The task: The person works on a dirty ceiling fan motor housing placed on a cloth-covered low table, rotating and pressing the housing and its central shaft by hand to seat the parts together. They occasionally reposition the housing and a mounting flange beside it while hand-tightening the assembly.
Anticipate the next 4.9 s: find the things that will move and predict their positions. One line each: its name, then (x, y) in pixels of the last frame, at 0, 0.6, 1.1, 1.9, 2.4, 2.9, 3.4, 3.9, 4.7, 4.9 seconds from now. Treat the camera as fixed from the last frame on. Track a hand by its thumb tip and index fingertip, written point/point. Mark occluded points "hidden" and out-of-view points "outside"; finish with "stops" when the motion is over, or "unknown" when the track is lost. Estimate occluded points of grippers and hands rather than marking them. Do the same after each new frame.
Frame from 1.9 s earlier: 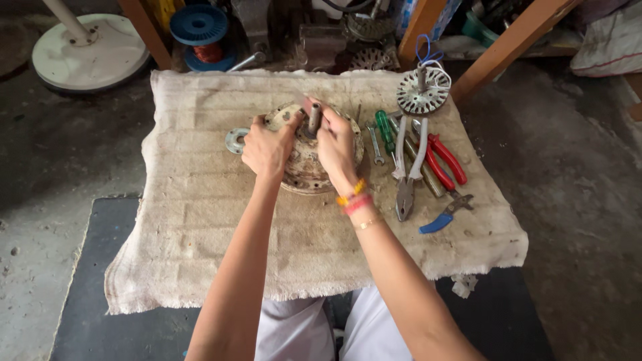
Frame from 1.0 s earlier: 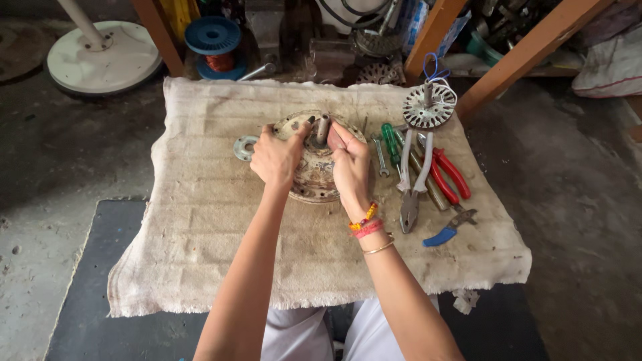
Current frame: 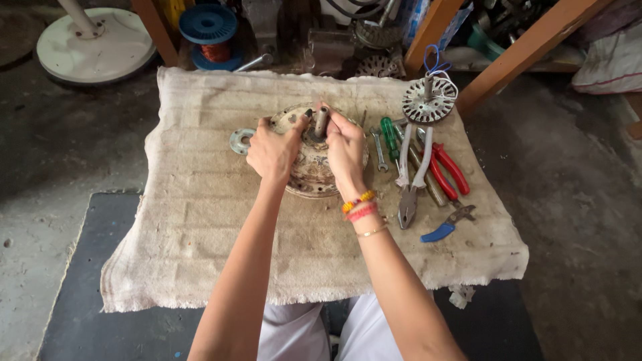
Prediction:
small piece of sandpaper: (325, 112) (333, 135) (306, 124) (312, 114) (314, 110) (311, 109) (311, 111) (312, 110) (314, 122) (313, 105)
left hand: (307, 120)/(267, 125) (305, 119)/(266, 123) (294, 129)/(271, 122) (303, 123)/(268, 125) (306, 120)/(269, 122) (295, 116)/(269, 123) stops
right hand: (331, 134)/(326, 105) (336, 140)/(330, 115) (321, 140)/(311, 124) (323, 130)/(310, 117) (328, 126)/(313, 112) (327, 127)/(312, 115) (331, 129)/(314, 117) (330, 125)/(313, 115) stops

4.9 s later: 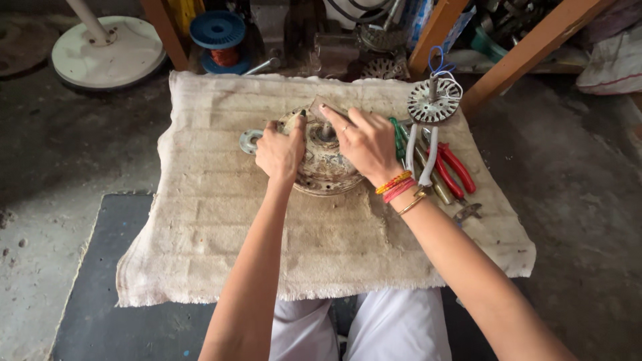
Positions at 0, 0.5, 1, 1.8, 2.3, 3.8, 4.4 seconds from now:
small piece of sandpaper: (320, 107) (318, 111) (318, 112) (318, 123) (317, 125) (316, 129) (347, 127)
right hand: (338, 124)/(318, 113) (339, 124)/(320, 114) (337, 124)/(317, 115) (336, 127)/(314, 120) (334, 125)/(310, 118) (329, 134)/(313, 124) (349, 136)/(350, 125)

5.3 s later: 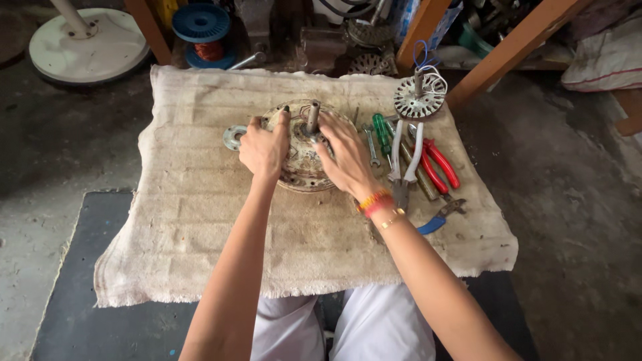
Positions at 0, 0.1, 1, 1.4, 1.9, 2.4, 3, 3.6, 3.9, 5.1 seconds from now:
small piece of sandpaper: (327, 143) (323, 141) hidden hidden (293, 132) (291, 127) (286, 119) (286, 131) (284, 123) (299, 140)
left hand: (285, 113)/(257, 121) (284, 113)/(257, 120) (267, 105)/(258, 118) (270, 111)/(259, 119) (272, 113)/(260, 117) (264, 127)/(265, 130) (258, 131)/(261, 131) (255, 132)/(257, 132) (253, 133)/(254, 128) (258, 135)/(262, 137)
right hand: (317, 142)/(318, 114) (307, 141)/(312, 113) (295, 145)/(319, 104) (300, 152)/(323, 111) (300, 158)/(291, 132) (294, 151)/(289, 122) (287, 142)/(286, 112) (290, 149)/(286, 121) (280, 140)/(277, 113) (303, 160)/(296, 135)

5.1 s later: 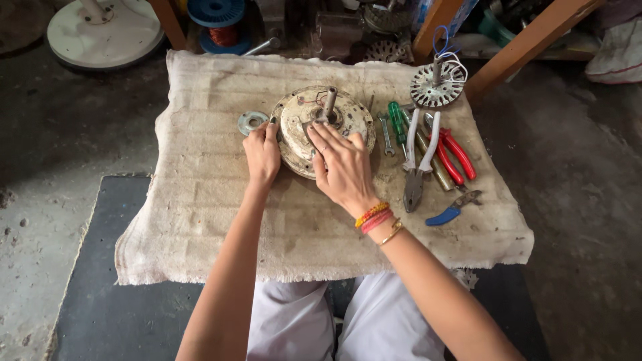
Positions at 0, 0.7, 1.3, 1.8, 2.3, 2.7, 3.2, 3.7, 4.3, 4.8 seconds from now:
small piece of sandpaper: (312, 128) (348, 108) (349, 120) (343, 134) (324, 141) (322, 140) (331, 128) (356, 112) (334, 126) (344, 102)
right hand: (316, 148)/(310, 123) (348, 127)/(347, 113) (342, 126)/(345, 109) (344, 146)/(343, 126) (341, 162)/(329, 144) (339, 158)/(324, 140) (342, 152)/(331, 132) (355, 141)/(351, 118) (341, 150)/(333, 129) (324, 121)/(347, 99)

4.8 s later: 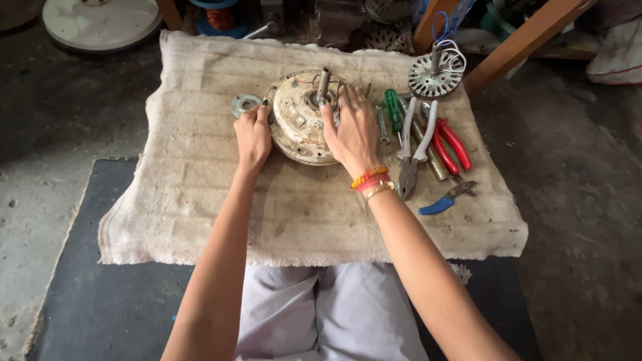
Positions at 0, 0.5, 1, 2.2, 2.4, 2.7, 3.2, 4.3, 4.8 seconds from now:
small piece of sandpaper: (342, 92) (339, 88) (339, 95) (340, 116) (339, 87) (341, 111) (345, 104) (341, 91) (343, 101)
left hand: (263, 106)/(267, 112) (264, 107)/(268, 110) (271, 119)/(261, 102) (270, 98)/(273, 79) (269, 100)/(273, 81) (269, 98)/(272, 80) (267, 98)/(272, 80) (271, 105)/(268, 84) (274, 124)/(260, 108)
right hand: (320, 110)/(345, 90) (312, 103)/(344, 79) (322, 104)/(342, 80) (327, 139)/(341, 110) (336, 96)/(341, 78) (348, 132)/(342, 111) (347, 122)/(336, 104) (347, 110)/(339, 100) (348, 114)/(340, 96)

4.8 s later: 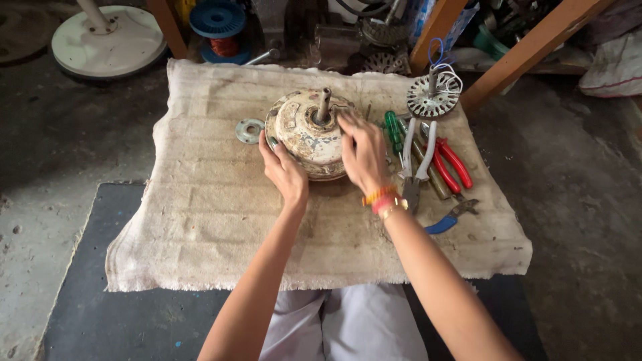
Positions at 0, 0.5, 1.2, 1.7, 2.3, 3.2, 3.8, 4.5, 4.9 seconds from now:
small piece of sandpaper: (343, 120) (344, 122) (351, 124) (357, 122) (347, 128) (347, 127) (324, 134) (334, 134) (335, 134)
left hand: (277, 145)/(262, 129) (271, 118)/(275, 104) stops
right hand: (349, 133)/(341, 116) (347, 140)/(338, 125) (356, 141)/(343, 124) (361, 138)/(349, 120) (354, 147)/(342, 127) (347, 146)/(343, 125) (333, 158)/(323, 140) (342, 156)/(332, 134) (343, 157)/(332, 135)

